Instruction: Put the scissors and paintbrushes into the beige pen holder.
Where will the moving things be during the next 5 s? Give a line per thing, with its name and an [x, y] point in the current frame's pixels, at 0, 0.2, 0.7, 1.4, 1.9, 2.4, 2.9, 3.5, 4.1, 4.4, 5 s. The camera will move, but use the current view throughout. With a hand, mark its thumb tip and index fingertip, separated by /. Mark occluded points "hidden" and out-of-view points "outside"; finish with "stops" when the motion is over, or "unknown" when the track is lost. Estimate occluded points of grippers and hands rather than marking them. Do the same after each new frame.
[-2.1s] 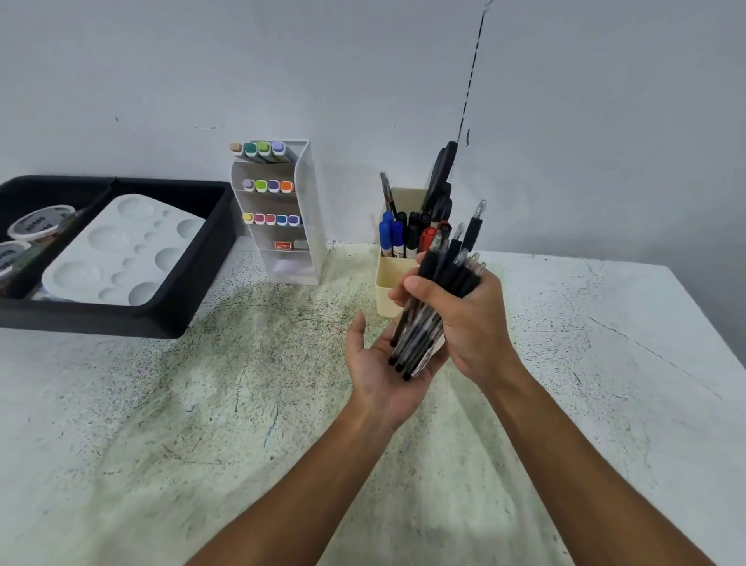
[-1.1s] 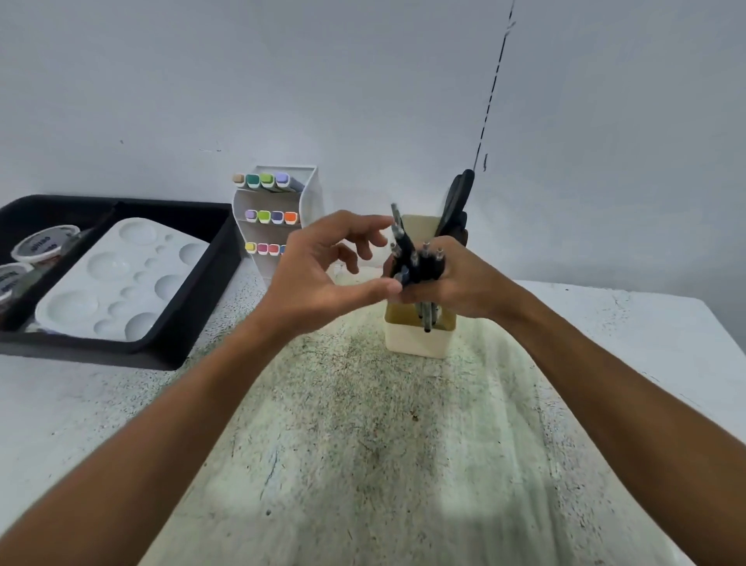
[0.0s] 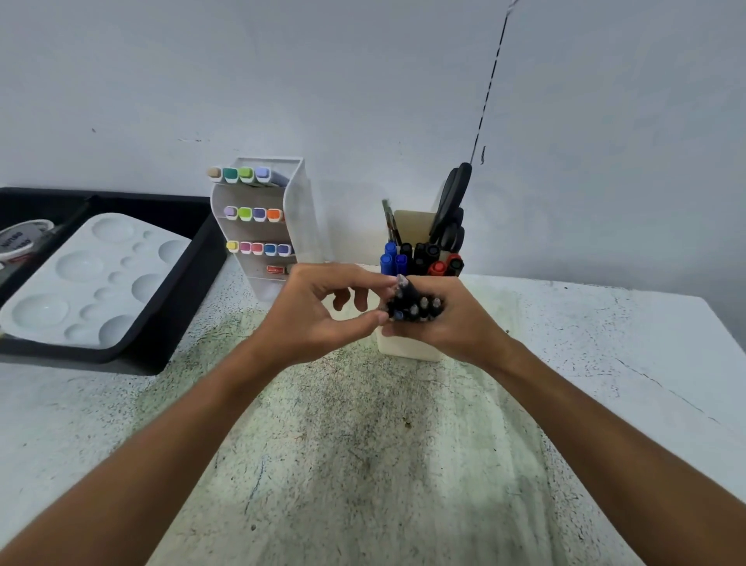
bunch of black pens: [413, 305] [415, 312] [416, 319] [423, 320] [423, 320] [418, 320] [421, 320] [417, 309] [411, 321] [416, 323] [418, 326]
left hand: [386, 310]/[397, 277] [384, 306]/[392, 279] [386, 318]/[394, 293] [420, 333]/[422, 296] [407, 319]/[410, 294] [420, 329]/[422, 295] [417, 319]/[420, 294] [411, 310]/[415, 285] [390, 327]/[391, 292] [401, 332]/[402, 293] [402, 329]/[410, 307]
right hand: [383, 329]/[379, 302] [385, 336]/[385, 303] [395, 334]/[396, 298] [417, 329]/[422, 304] [422, 333]/[419, 304] [422, 323]/[425, 301] [432, 334]/[432, 315] [431, 311]/[418, 305] [423, 342]/[422, 296] [418, 344]/[415, 303] [410, 338]/[406, 318]

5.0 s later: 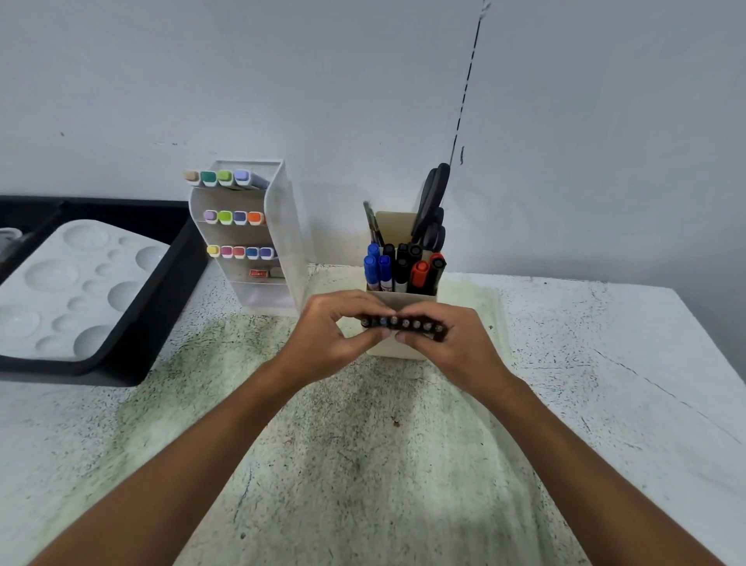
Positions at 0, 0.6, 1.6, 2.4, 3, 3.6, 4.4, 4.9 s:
white tiered marker organizer: [249, 236] [249, 236] [249, 236] [249, 236] [282, 249] [328, 249] [335, 258] [335, 258]
left hand: [388, 328]/[396, 306] [388, 326]/[394, 306] [385, 344]/[368, 295] [296, 308]/[226, 289] [336, 307]/[269, 280] [379, 307]/[313, 280] [334, 375]/[286, 321] outside
right hand: [397, 337]/[392, 317] [396, 332]/[389, 312] [406, 346]/[434, 292] [404, 350]/[445, 288] [406, 348]/[443, 289] [408, 345]/[442, 289] [418, 399]/[444, 360] [33, 370]/[107, 296]

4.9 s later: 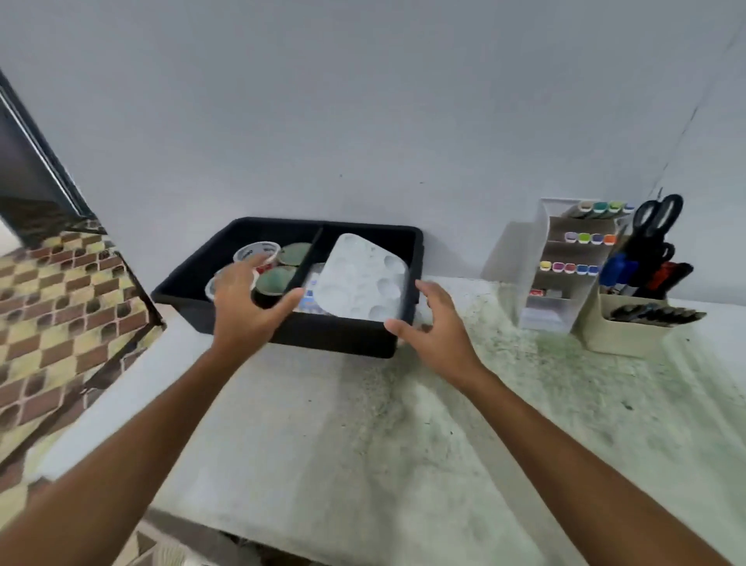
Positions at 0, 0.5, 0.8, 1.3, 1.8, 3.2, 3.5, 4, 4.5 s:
black plastic tray: [298, 285] [302, 284] [326, 291] [368, 300] [378, 300] [381, 292] [381, 290] [377, 286] [394, 279]
left hand: [297, 287]/[270, 261] [211, 296]/[186, 284] [231, 314]/[204, 290] [280, 323]/[245, 295] [293, 322]/[258, 295] [298, 309]/[264, 283] [302, 311]/[265, 286] [367, 297]/[355, 239] [573, 222]/[569, 186]
right hand: [387, 319]/[415, 278] [352, 320]/[412, 284] [389, 330]/[445, 290] [451, 347]/[505, 305] [466, 347]/[519, 304] [464, 334]/[516, 294] [464, 333]/[516, 296] [491, 324]/[522, 277] [645, 208]/[640, 175]

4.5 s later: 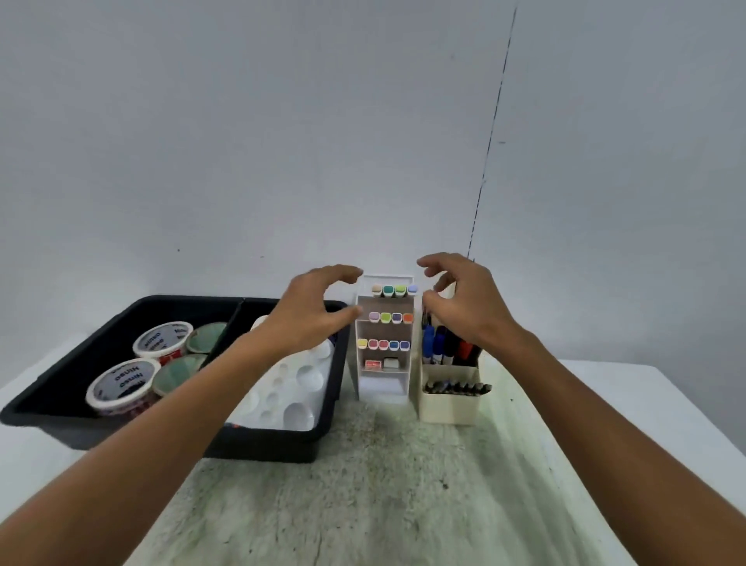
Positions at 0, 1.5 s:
left hand: [361, 306]/[361, 270] [363, 335]/[370, 313]
right hand: [422, 291]/[416, 261] [415, 332]/[405, 310]

